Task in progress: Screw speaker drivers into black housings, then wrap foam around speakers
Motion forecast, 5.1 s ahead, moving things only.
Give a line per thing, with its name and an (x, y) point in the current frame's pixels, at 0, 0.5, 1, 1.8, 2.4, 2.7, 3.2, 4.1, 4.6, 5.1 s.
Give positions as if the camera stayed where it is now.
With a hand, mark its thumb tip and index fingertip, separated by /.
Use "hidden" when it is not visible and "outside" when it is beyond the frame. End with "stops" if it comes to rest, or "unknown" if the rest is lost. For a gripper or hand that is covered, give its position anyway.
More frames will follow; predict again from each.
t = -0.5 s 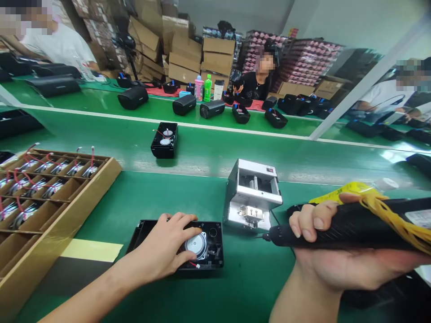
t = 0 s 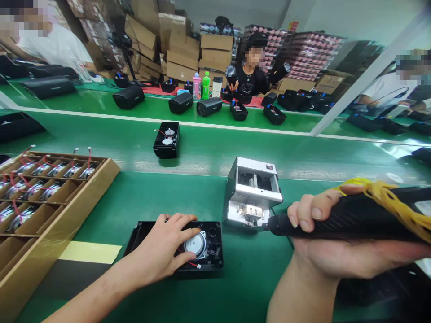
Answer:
black electric screwdriver with yellow cord: (354, 214) (342, 191) (330, 197) (240, 190) (229, 189) (226, 190) (217, 199) (349, 200) (323, 202) (263, 199)
left hand: (190, 250)/(200, 234) (181, 269)/(197, 237) (176, 266)/(197, 239) (177, 268)/(195, 242) (179, 267)/(195, 241) (179, 267)/(196, 241) (179, 267)/(197, 241) (189, 279)/(207, 250) (197, 256)/(198, 226) (203, 266)/(196, 231)
right hand: outside/(337, 189) (369, 214)/(298, 178) (362, 225)/(293, 179) (260, 204)/(219, 188) (241, 195)/(212, 184) (235, 203)/(208, 185) (222, 220)/(198, 199) (402, 228)/(305, 178) (361, 225)/(287, 183) unknown

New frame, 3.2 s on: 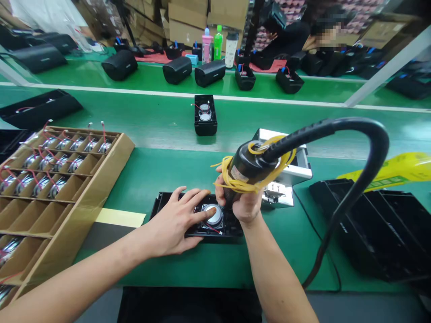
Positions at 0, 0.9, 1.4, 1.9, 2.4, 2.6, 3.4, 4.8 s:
black electric screwdriver with yellow cord: (245, 170) outside (406, 169) (315, 166) (248, 164) (242, 165) (242, 167) (241, 169)
left hand: (200, 234)/(216, 213) (210, 244)/(227, 222) (217, 226)/(217, 200) (222, 235)/(214, 205) (223, 236)/(213, 207) stops

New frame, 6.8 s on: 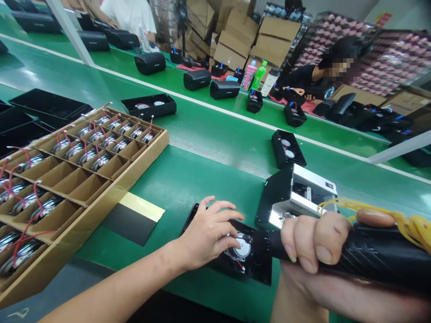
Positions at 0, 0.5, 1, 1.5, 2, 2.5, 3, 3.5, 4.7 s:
black electric screwdriver with yellow cord: (360, 249) (331, 228) (299, 211) (298, 209) (284, 218) (394, 247) outside outside (286, 192)
left hand: (244, 243)/(235, 240) (236, 252)/(235, 213) (236, 248)/(226, 221) (236, 249)/(226, 222) (235, 246)/(225, 224) (225, 237)/(232, 212) (211, 231)/(224, 217) (210, 232)/(221, 223) (210, 241)/(220, 225)
right hand: outside/(359, 217) (388, 257)/(305, 203) (327, 224)/(277, 191) (318, 226)/(273, 194) (309, 244)/(256, 209) outside/(337, 210) outside/(412, 212) outside/(402, 214) (307, 206)/(261, 178)

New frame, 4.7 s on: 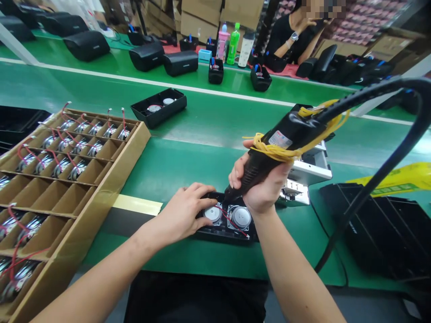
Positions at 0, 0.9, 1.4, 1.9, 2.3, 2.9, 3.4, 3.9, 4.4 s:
black electric screwdriver with yellow cord: (271, 153) (250, 160) (250, 165) (244, 169) (267, 156) (265, 158) (251, 168) (251, 162) outside
right hand: (293, 161)/(246, 146) (267, 174)/(228, 157) (263, 184)/(225, 165) (256, 186)/(223, 176) (286, 169)/(242, 151) (284, 169)/(238, 158) (259, 182)/(223, 172) (263, 178)/(228, 167) outside/(397, 142)

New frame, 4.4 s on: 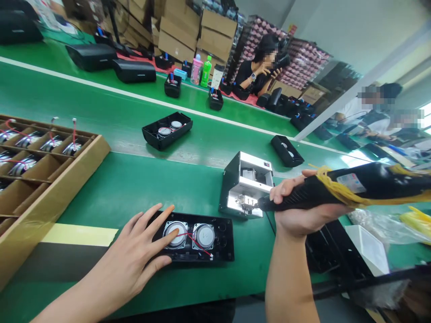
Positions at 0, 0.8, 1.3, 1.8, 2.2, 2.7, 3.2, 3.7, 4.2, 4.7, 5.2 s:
black electric screwdriver with yellow cord: (330, 188) (304, 203) (185, 176) (172, 180) (170, 180) (164, 188) (176, 184) (332, 185) (313, 191) (350, 213) (284, 228)
left hand: (165, 249)/(181, 233) (151, 260)/(172, 241) (152, 259)/(170, 236) (155, 258)/(170, 233) (155, 260)/(170, 233) (154, 262)/(170, 234) (163, 257)/(175, 233) (170, 257)/(192, 226) (184, 253)/(205, 233) (190, 241)/(202, 223) (198, 238)/(206, 222)
right hand: (364, 207)/(302, 174) (404, 234)/(314, 169) (202, 186)/(168, 168) (180, 182)/(162, 171) (177, 183)/(163, 171) (165, 203)/(154, 187) (188, 191)/(169, 174) (370, 201)/(314, 169) (337, 201)/(295, 174) (410, 245)/(319, 184) (320, 252)/(264, 203)

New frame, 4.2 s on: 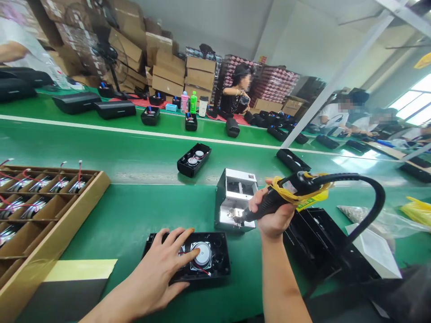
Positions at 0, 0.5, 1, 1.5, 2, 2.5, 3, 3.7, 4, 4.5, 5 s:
black electric screwdriver with yellow cord: (279, 196) (297, 211) (250, 231) (243, 224) (243, 231) (240, 243) (280, 230) (280, 198) (279, 202) (243, 242) (215, 241)
left hand: (182, 275)/(200, 251) (185, 261)/(196, 241) (195, 258)/(201, 240) (195, 258)/(201, 241) (194, 259)/(201, 241) (195, 261)/(201, 243) (194, 258)/(201, 242) (193, 257)/(200, 242) (193, 255)/(201, 242) (177, 282)/(191, 246) (178, 282)/(190, 247)
right hand: (295, 202)/(266, 184) (328, 229)/(277, 191) (270, 245)/(237, 213) (257, 234)/(227, 211) (253, 248)/(222, 223) (246, 262)/(217, 236) (321, 249)/(272, 206) (299, 204)/(265, 187) (298, 213)/(262, 191) (266, 260)/(255, 218) (212, 255)/(209, 235)

